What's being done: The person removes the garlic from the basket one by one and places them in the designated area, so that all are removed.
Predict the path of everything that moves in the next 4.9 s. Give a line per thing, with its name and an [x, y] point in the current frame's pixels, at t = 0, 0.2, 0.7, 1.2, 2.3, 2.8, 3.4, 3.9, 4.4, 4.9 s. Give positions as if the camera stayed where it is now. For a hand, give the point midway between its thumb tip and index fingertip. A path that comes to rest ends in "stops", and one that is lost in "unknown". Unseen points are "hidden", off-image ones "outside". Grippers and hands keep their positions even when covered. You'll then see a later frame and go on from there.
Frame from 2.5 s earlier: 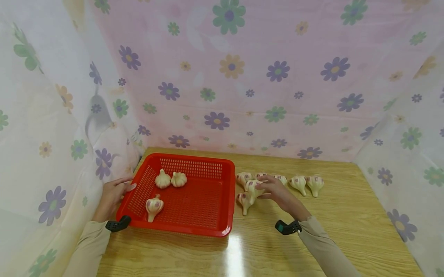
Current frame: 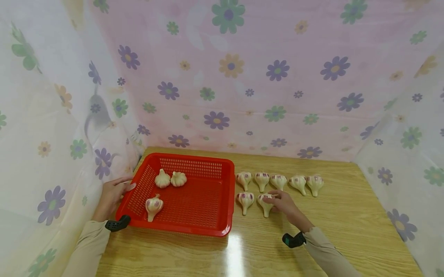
right hand: [271, 196] [271, 196] [272, 194] [274, 186] [250, 177] [240, 179] [236, 181] [229, 178] [212, 177] [190, 182]

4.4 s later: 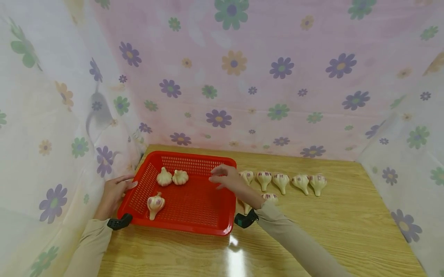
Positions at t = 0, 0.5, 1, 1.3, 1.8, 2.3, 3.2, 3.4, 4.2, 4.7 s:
white garlic bulb with purple streaks: [155, 205] [155, 205] [155, 205] [155, 205] [155, 205] [151, 206] [147, 207] [147, 206] [161, 202] [170, 199]
right hand: [214, 177] [191, 181] [169, 188] [163, 193] [157, 203] [152, 203] [149, 204] [150, 204] [163, 199] [172, 194]

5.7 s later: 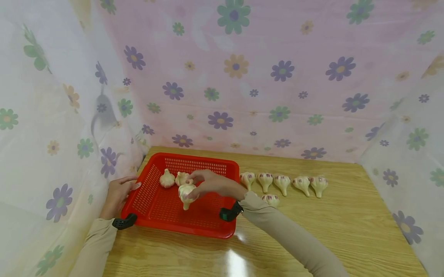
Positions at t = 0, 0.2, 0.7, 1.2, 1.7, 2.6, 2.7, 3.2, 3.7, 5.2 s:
white garlic bulb with purple streaks: [187, 195] [191, 193] [201, 190] [213, 185] [226, 182] [243, 182] [243, 182] [248, 184] [256, 185] [274, 191]
right hand: [191, 191] [195, 190] [205, 187] [217, 181] [232, 178] [249, 178] [250, 179] [256, 179] [263, 179] [282, 182]

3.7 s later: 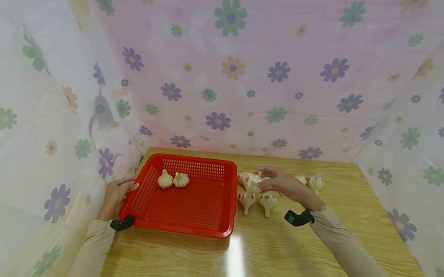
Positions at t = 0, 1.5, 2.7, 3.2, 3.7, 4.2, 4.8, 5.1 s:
white garlic bulb with purple streaks: [253, 185] [271, 190] [284, 197] [289, 203] stops
right hand: [261, 178] [279, 182] [295, 189] [297, 197] [295, 200] stops

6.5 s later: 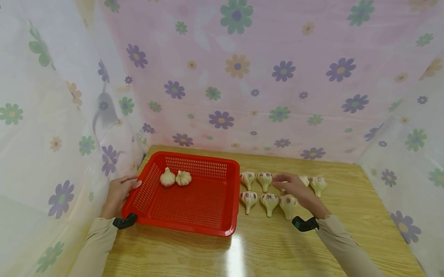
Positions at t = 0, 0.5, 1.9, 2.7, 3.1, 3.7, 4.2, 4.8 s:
right hand: [277, 181] [264, 178] [227, 173] [220, 175] [212, 179] [197, 181] [185, 177] [182, 183]

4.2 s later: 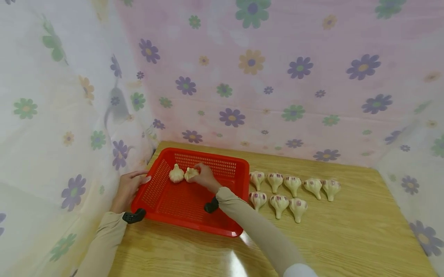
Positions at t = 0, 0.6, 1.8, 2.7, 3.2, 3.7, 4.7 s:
plain white garlic bulb: [191, 175] [188, 182] [192, 193] [218, 183] [239, 185] [257, 189] [299, 198]
right hand: [193, 175] [191, 181] [193, 194] [217, 183] [239, 184] [258, 187] [304, 193]

